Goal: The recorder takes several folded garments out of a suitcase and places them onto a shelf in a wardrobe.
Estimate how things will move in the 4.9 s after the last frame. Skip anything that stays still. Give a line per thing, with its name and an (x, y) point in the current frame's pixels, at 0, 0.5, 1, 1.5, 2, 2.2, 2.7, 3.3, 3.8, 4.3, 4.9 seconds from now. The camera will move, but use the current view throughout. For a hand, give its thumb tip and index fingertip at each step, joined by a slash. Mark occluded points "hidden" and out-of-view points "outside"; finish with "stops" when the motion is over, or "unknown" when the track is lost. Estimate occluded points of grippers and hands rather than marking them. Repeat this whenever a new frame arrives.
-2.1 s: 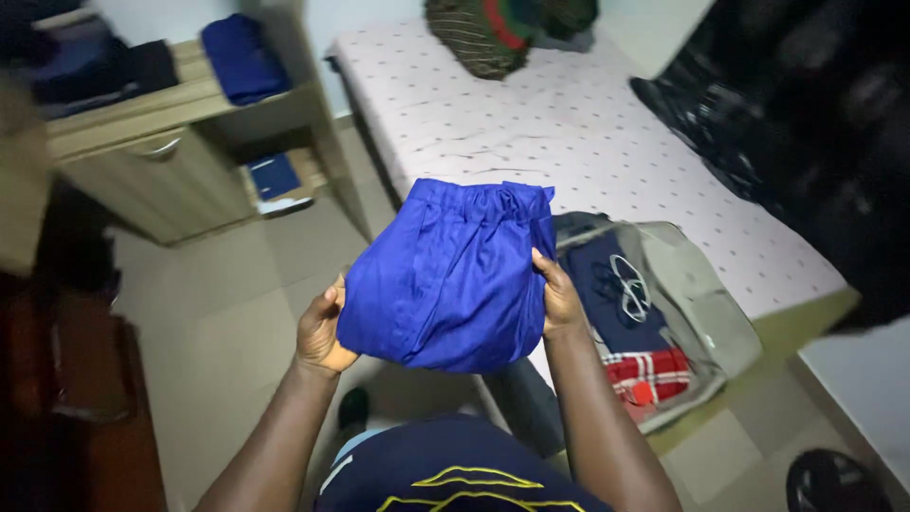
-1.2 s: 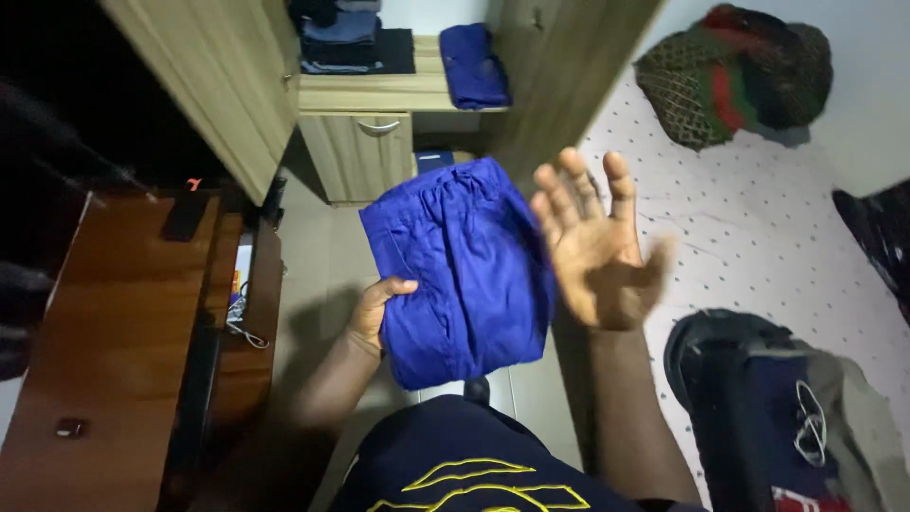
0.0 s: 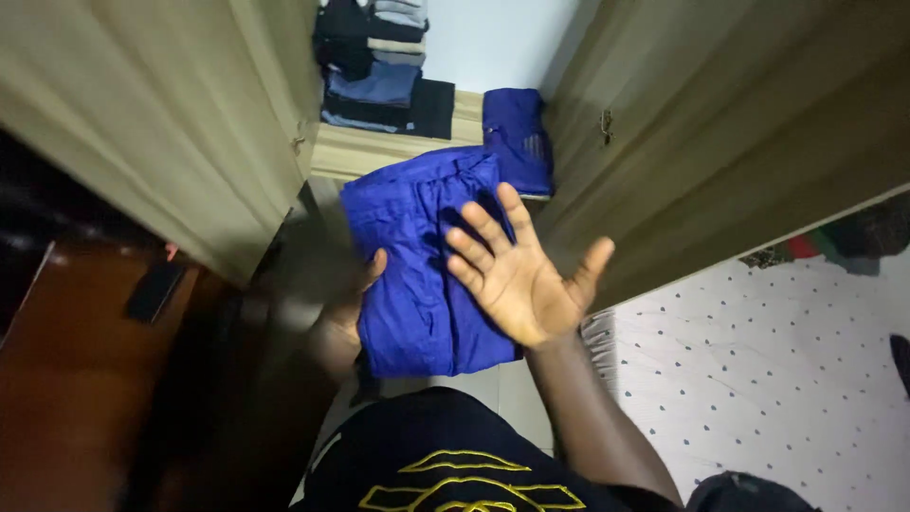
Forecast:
folded royal blue trousers: (427, 263) (421, 211) (458, 194) (509, 183) (520, 157) (528, 174) (545, 144) (504, 150) (504, 150) hidden hidden
left hand: (389, 254)/(446, 252) (373, 156)/(405, 178) (441, 125)/(453, 126) (496, 126)/(499, 130) (535, 87)/(549, 74) (542, 111)/(554, 100) (553, 72)/(556, 96) (553, 76)/(567, 127) (612, 269)/(609, 330) (638, 492)/(626, 507) outside
right hand: (612, 242)/(495, 189) (495, 183)/(472, 183) (517, 171)/(499, 180) (552, 139)/(553, 149) (539, 165)/(542, 160) (545, 194)/(550, 189) (589, 153)/(573, 144) (583, 169)/(576, 152) (587, 459)/(609, 400) outside outside

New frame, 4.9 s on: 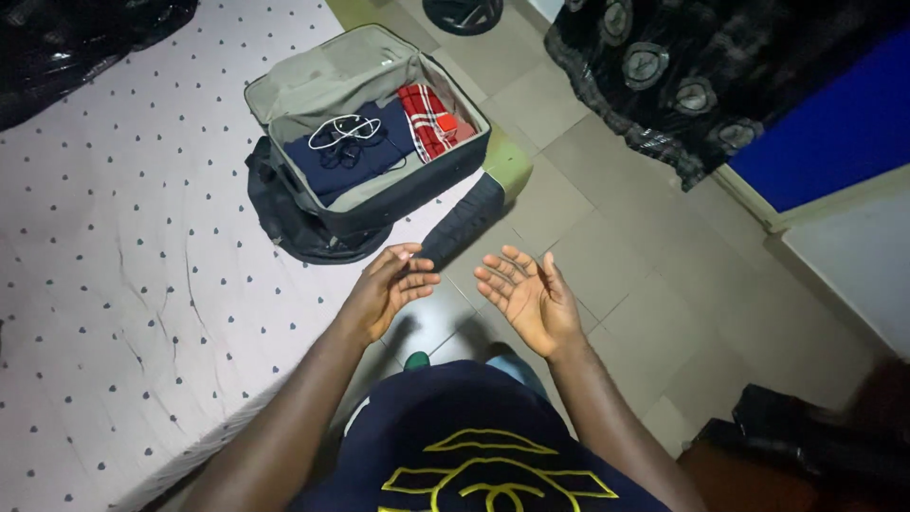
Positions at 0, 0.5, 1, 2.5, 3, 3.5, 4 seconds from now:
folded navy shirt: (348, 154) (348, 154) (348, 154) (342, 178) (341, 180) (344, 156) (343, 158)
bundle of white and black cables: (346, 138) (346, 138) (346, 138) (326, 136) (328, 142) (391, 161) (398, 152)
left hand: (402, 253)/(418, 249) (439, 158)/(447, 160) (432, 131)/(436, 134) (349, 205)/(345, 207) (352, 206)/(342, 200) (328, 178)/(312, 207) (331, 176)/(329, 204)
right hand: (550, 252)/(504, 252) (576, 124)/(539, 138) (550, 54)/(518, 72) (354, 149)/(329, 113) (363, 153)/(335, 122) (406, 152)/(399, 153) (388, 132)/(384, 129)

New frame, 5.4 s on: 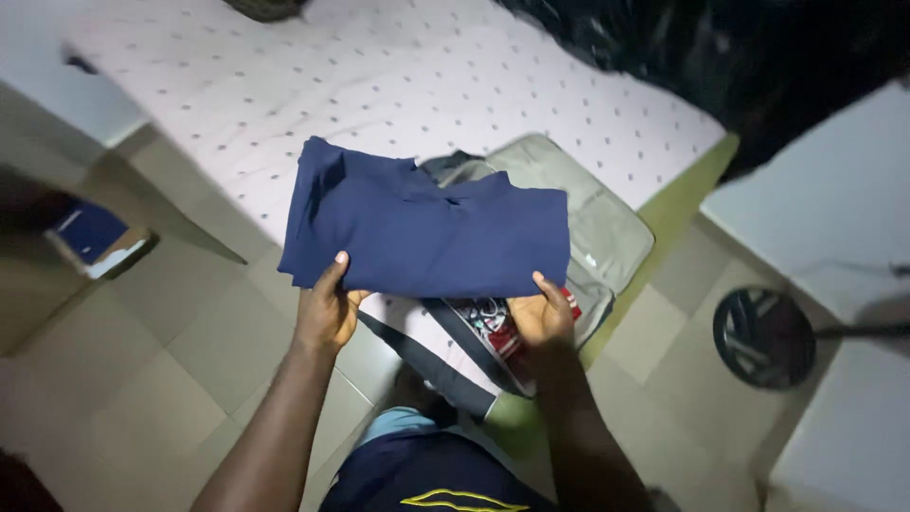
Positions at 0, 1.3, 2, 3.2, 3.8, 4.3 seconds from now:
folded navy shirt: (427, 230) outside outside outside outside outside
left hand: (343, 255)/(337, 229) outside outside outside outside outside
right hand: (535, 277)/(531, 250) outside/(186, 477) outside outside outside outside

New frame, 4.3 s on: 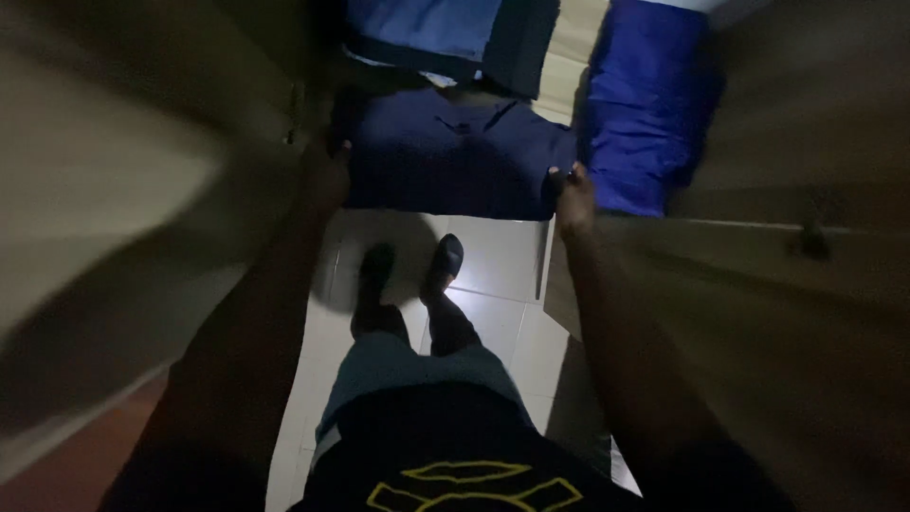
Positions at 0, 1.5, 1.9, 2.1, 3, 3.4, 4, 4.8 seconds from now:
folded navy shirt: (455, 156) (420, 119) stops
left hand: (348, 135)/(344, 127) (459, 138)/(470, 142) (633, 332)/(646, 366) (612, 493)/(618, 473) outside outside outside outside
right hand: (552, 170)/(555, 162) (647, 332)/(605, 251) outside/(650, 493) outside outside outside outside outside

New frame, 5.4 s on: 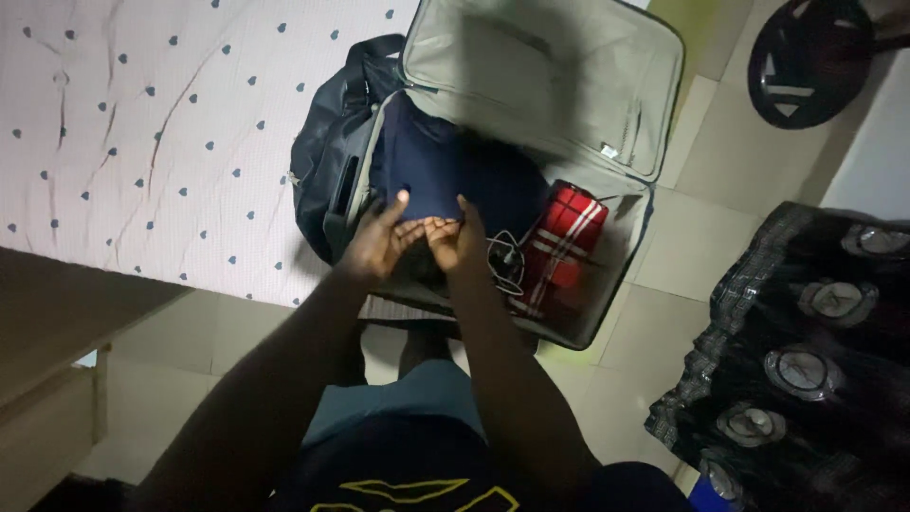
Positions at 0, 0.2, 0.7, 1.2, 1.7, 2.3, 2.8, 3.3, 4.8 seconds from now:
folded navy shirt: (455, 174) (442, 168) (410, 182) (399, 202) (323, 282) outside outside outside outside
left hand: (403, 193)/(411, 193) (397, 189)/(400, 167) (370, 215)/(353, 169) (317, 274)/(303, 223) (184, 372)/(174, 329) outside outside outside outside
right hand: (461, 194)/(455, 203) (458, 210)/(449, 199) (474, 210)/(456, 213) (512, 197)/(505, 180) (485, 244)/(466, 194) outside outside outside outside

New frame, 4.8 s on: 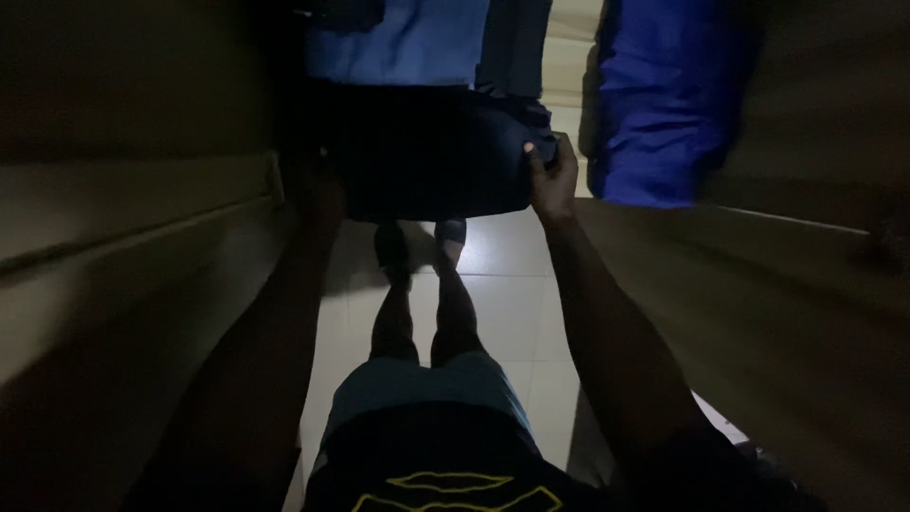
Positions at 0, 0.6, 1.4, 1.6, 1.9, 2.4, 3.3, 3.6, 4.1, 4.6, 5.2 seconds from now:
folded navy shirt: (431, 154) (431, 157) (447, 162) (452, 158) (439, 152) (444, 143) (441, 147) (436, 138) (446, 132) (438, 139) (444, 146)
left hand: (333, 153)/(315, 148) (343, 148)/(310, 148) (363, 141)/(312, 125) (368, 157)/(310, 134) (428, 229)/(418, 181) (394, 221)/(396, 187) (368, 170)/(358, 166) (354, 172)/(335, 175) (359, 163)/(325, 159) (352, 171)/(343, 172) (347, 172)/(348, 181)
right hand: (528, 141)/(541, 132) (516, 116)/(535, 122) (534, 156)/(564, 146) (557, 139)/(577, 138) (548, 110)/(547, 122) (552, 207)/(579, 196) (507, 176)/(558, 151) (519, 156)/(563, 143) (565, 127)/(567, 136) (527, 170)/(551, 172) (541, 164)/(564, 162)

